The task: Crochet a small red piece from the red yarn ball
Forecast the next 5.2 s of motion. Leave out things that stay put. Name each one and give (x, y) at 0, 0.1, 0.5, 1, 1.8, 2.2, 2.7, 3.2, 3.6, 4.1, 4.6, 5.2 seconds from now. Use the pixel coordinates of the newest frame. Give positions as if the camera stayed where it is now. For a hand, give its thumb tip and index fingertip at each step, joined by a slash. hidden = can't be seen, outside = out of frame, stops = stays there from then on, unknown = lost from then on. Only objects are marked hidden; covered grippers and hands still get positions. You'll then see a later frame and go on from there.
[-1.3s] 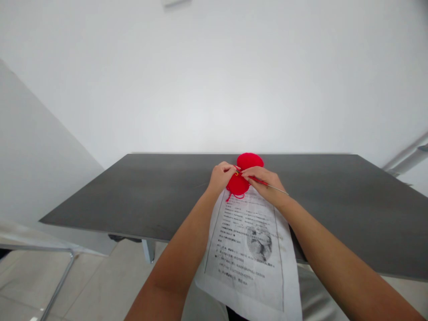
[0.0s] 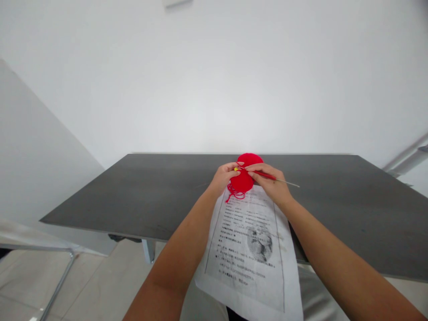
red-handled metal crochet hook: (266, 176) (268, 175) (270, 172) (273, 172) (271, 176) (264, 179) (262, 181) (261, 180) (255, 183) (259, 179) (264, 175) (268, 178)

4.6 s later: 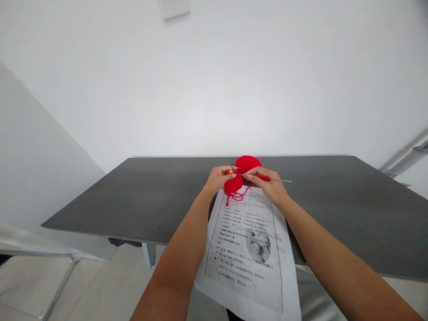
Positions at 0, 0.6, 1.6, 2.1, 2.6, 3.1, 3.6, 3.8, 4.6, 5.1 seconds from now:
small round red crochet piece with yellow marker: (233, 185) (233, 186) (232, 187) (238, 187) (239, 181) (237, 186) (235, 187) (235, 185) (226, 186) (224, 188)
left hand: (236, 176)/(238, 169) (237, 178)/(239, 173) (238, 180)/(239, 177) (241, 180)/(242, 172) (238, 170)/(241, 171) (236, 168)/(240, 175) (241, 176)/(244, 173) (242, 177)/(243, 169) (236, 180)/(240, 174) (235, 183)/(239, 178)

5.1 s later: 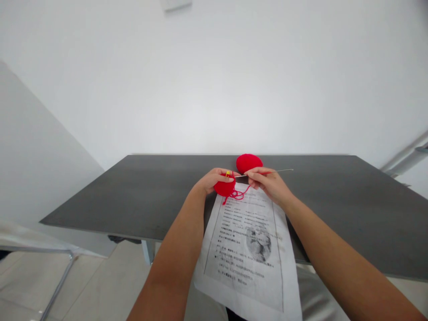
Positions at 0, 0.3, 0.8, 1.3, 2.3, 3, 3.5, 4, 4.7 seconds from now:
small round red crochet piece with yellow marker: (224, 186) (224, 188) (220, 189) (222, 190) (235, 189) (231, 186) (236, 185) (235, 182) (234, 186)
left hand: (235, 182)/(239, 176) (236, 184)/(239, 180) (232, 186)/(237, 182) (233, 187)/(237, 185) (243, 182)/(243, 180) (240, 180)/(242, 174) (239, 177)/(242, 171) (239, 176)/(240, 170) (237, 179)/(241, 173)

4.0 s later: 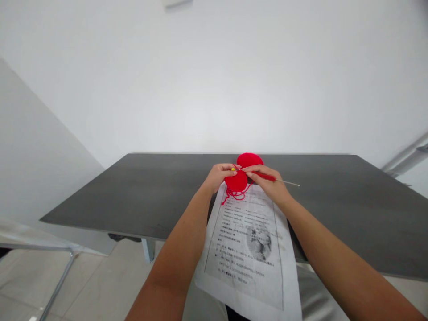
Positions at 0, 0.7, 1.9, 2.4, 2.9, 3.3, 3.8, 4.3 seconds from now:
red-handled metal crochet hook: (265, 177) (269, 176) (260, 181) (261, 180) (258, 183) (257, 182) (261, 179) (261, 178)

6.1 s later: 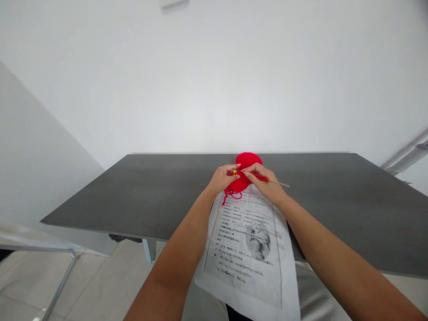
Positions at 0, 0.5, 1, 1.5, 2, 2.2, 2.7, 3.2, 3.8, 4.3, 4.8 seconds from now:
small round red crochet piece with yellow marker: (239, 182) (241, 180) (239, 183) (236, 184) (233, 185) (230, 184) (223, 191) (220, 193) stops
left hand: (239, 177)/(242, 165) (246, 172)/(247, 165) (244, 178)/(247, 171) (240, 179)/(243, 172) (241, 177)/(243, 169) (238, 177)/(241, 168) (234, 186)/(239, 181) (231, 190)/(235, 186) stops
right hand: (246, 173)/(245, 175) (244, 174)/(242, 174) (243, 176)/(243, 177) (245, 175)/(244, 176) (244, 176)/(242, 177) (245, 175)/(242, 175) (244, 178)/(243, 180) (245, 183)/(243, 185) stops

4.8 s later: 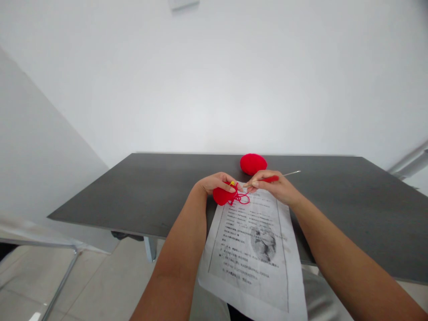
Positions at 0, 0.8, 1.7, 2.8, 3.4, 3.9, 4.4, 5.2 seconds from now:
small round red crochet piece with yellow marker: (225, 193) (226, 194) (236, 187) (240, 184) (238, 183) (238, 185) (239, 185) (242, 184)
left hand: (236, 192)/(240, 190) (237, 193)/(239, 190) (245, 180)/(244, 178) (247, 177)/(247, 167) stops
right hand: (252, 184)/(250, 186) (254, 182)/(253, 185) (254, 170)/(254, 171) (251, 173)/(249, 173) (254, 173)/(251, 173) (256, 174)/(252, 175) (254, 176)/(251, 178) (249, 178)/(247, 179)

